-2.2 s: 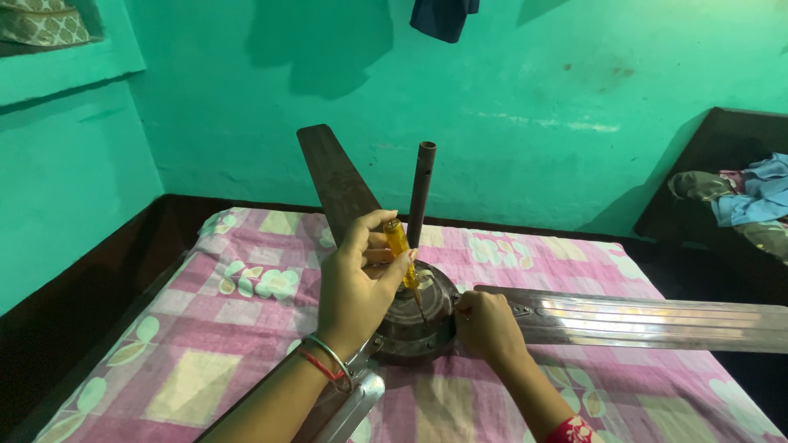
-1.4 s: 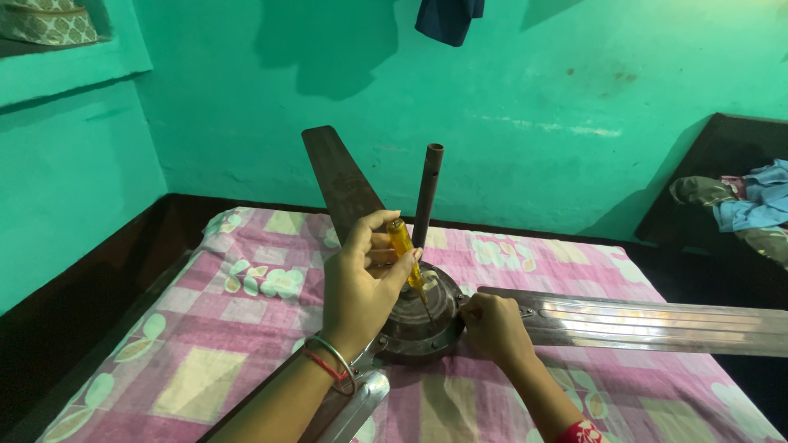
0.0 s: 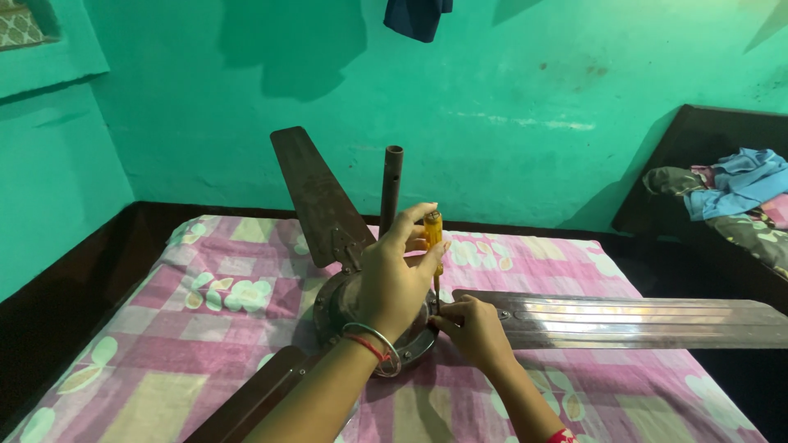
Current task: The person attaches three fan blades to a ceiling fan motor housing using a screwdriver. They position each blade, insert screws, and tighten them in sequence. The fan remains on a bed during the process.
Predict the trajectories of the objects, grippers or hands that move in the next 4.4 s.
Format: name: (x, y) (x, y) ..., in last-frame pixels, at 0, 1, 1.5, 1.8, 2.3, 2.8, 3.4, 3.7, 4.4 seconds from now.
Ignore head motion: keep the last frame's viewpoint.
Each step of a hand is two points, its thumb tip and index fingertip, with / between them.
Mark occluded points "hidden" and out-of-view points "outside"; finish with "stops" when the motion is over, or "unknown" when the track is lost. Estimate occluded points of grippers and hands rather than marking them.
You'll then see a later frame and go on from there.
yellow-handled screwdriver: (436, 258) (464, 235) (477, 224) (468, 223) (471, 220) (466, 230) (471, 221) stops
left hand: (448, 242)/(433, 203) (486, 237)/(490, 202) (483, 229)/(489, 187) (481, 224)/(481, 188) (476, 229)/(485, 181) (478, 234)/(482, 188) (479, 229)/(483, 179) (480, 229)/(485, 185) (474, 227)/(477, 185)

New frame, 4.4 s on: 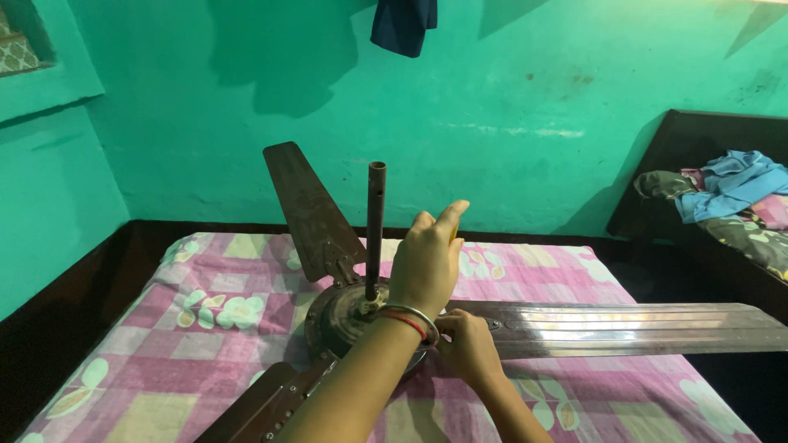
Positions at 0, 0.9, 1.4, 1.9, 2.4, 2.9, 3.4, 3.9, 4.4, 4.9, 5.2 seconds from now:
yellow-handled screwdriver: (454, 235) (450, 251) (444, 267) (434, 270) (445, 265) (433, 269) (432, 270) (446, 269) (424, 272) (437, 272) (438, 271)
left hand: (461, 240)/(463, 198) (454, 249)/(443, 193) (397, 316)/(373, 291) (387, 312)/(373, 292) stops
right hand: (434, 337)/(428, 325) (450, 231)/(442, 196) (451, 239)/(445, 205) (433, 237)/(434, 202) (436, 237)/(445, 197) (424, 248)/(420, 207) (433, 252)/(427, 211) (433, 250)/(453, 206) (414, 252)/(418, 206) (434, 258)/(440, 207) (439, 253)/(441, 200)

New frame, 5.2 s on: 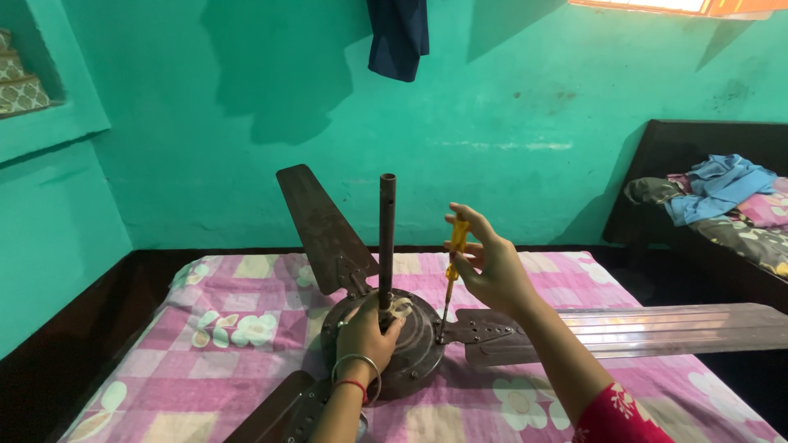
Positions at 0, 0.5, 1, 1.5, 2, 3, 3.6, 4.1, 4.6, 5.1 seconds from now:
yellow-handled screwdriver: (452, 272) (451, 276) (455, 278) (452, 277) (457, 274) (461, 242) (458, 241) (455, 240) (444, 243) (428, 254)
left hand: (400, 319)/(388, 297) (401, 320)/(390, 299) (402, 321)/(390, 299) (402, 320)/(390, 300) (401, 320)/(388, 300) (476, 232)/(466, 206) (440, 270)/(437, 209) (466, 248)/(454, 206) (457, 248)/(444, 208) (442, 257)/(421, 220)
right hand: (452, 256)/(451, 206) (448, 254)/(446, 209) (453, 252)/(450, 214) (448, 249)/(447, 214) (457, 251)/(457, 214) (456, 293)/(451, 245) (440, 343)/(436, 335) (444, 343)/(443, 335) (443, 340)/(442, 329) (537, 330)/(532, 328)

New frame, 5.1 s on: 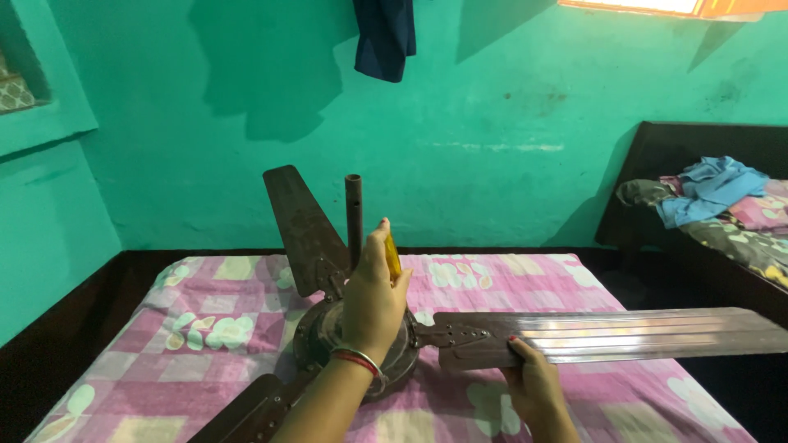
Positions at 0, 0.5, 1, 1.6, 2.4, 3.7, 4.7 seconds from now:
yellow-handled screwdriver: (394, 262) (413, 261) (414, 260) (410, 256) (434, 259) (415, 258) (418, 257)
left hand: (409, 265)/(386, 226) (422, 269)/(408, 231) (426, 266)/(413, 224) (430, 257)/(414, 224) (450, 265)/(444, 222) (429, 254)/(418, 220) (431, 253)/(431, 212)
right hand: (515, 338)/(511, 335) (517, 348)/(518, 344) (417, 355)/(422, 341) (408, 351)/(410, 343) stops

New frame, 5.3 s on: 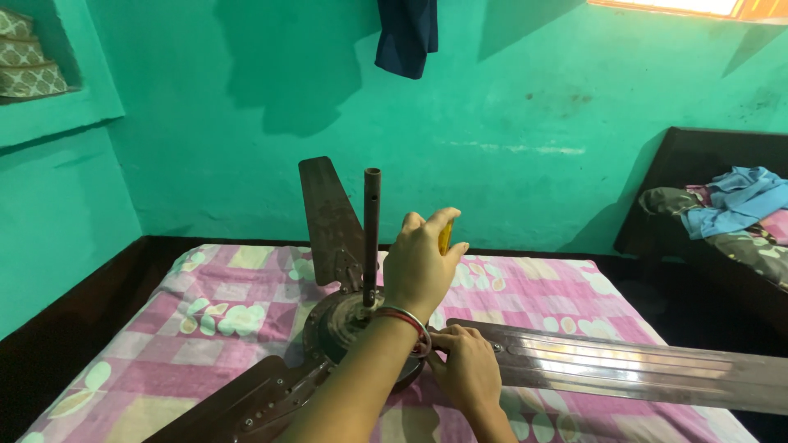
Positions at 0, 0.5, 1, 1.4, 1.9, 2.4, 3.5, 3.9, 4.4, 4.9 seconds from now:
yellow-handled screwdriver: (445, 242) (436, 246) (439, 250) (448, 239) (464, 248) (438, 246) (451, 259) (434, 254) (448, 247) (434, 253)
left hand: (454, 247)/(453, 213) (451, 248)/(443, 217) (454, 244)/(449, 210) (456, 243)/(451, 209) (472, 255)/(471, 220) (447, 249)/(448, 212) (459, 263)/(461, 222) (444, 258)/(442, 221) (454, 254)/(458, 215) (450, 255)/(454, 217)
right hand: (427, 352)/(422, 336) (421, 349)/(425, 338) (420, 348)/(425, 338) (425, 354)/(424, 339) (428, 355)/(428, 344) (431, 353)/(426, 339) (565, 365)/(577, 376) (513, 373)/(520, 362) (540, 362)/(518, 362) (492, 356)/(486, 352)

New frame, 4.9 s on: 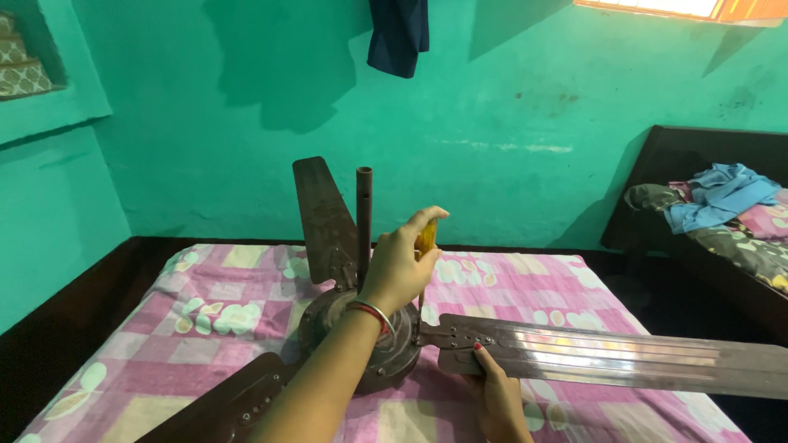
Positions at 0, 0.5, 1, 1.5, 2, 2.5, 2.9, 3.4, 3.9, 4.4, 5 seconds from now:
yellow-handled screwdriver: (426, 250) (436, 247) (433, 249) (434, 244) (438, 248) (440, 247) (436, 245) (440, 249) (441, 243) (445, 254) (426, 279)
left hand: (442, 252)/(446, 215) (451, 253)/(446, 212) (445, 250)/(446, 215) (440, 250)/(440, 210) (441, 251)/(450, 208) (445, 255)/(449, 211) (443, 251)/(447, 211) (446, 248)/(459, 214) (455, 241)/(458, 213) (447, 258)/(438, 213) (378, 319)/(364, 290)
right hand: (482, 349)/(477, 345) (483, 349)/(471, 349) (482, 348)/(471, 349) (482, 348)/(474, 347) (481, 346)/(473, 345) (483, 348)/(474, 346) (481, 346)/(473, 342) (478, 345)/(472, 341) (476, 346)/(469, 343) (454, 259)/(459, 229) (424, 250)/(423, 214)

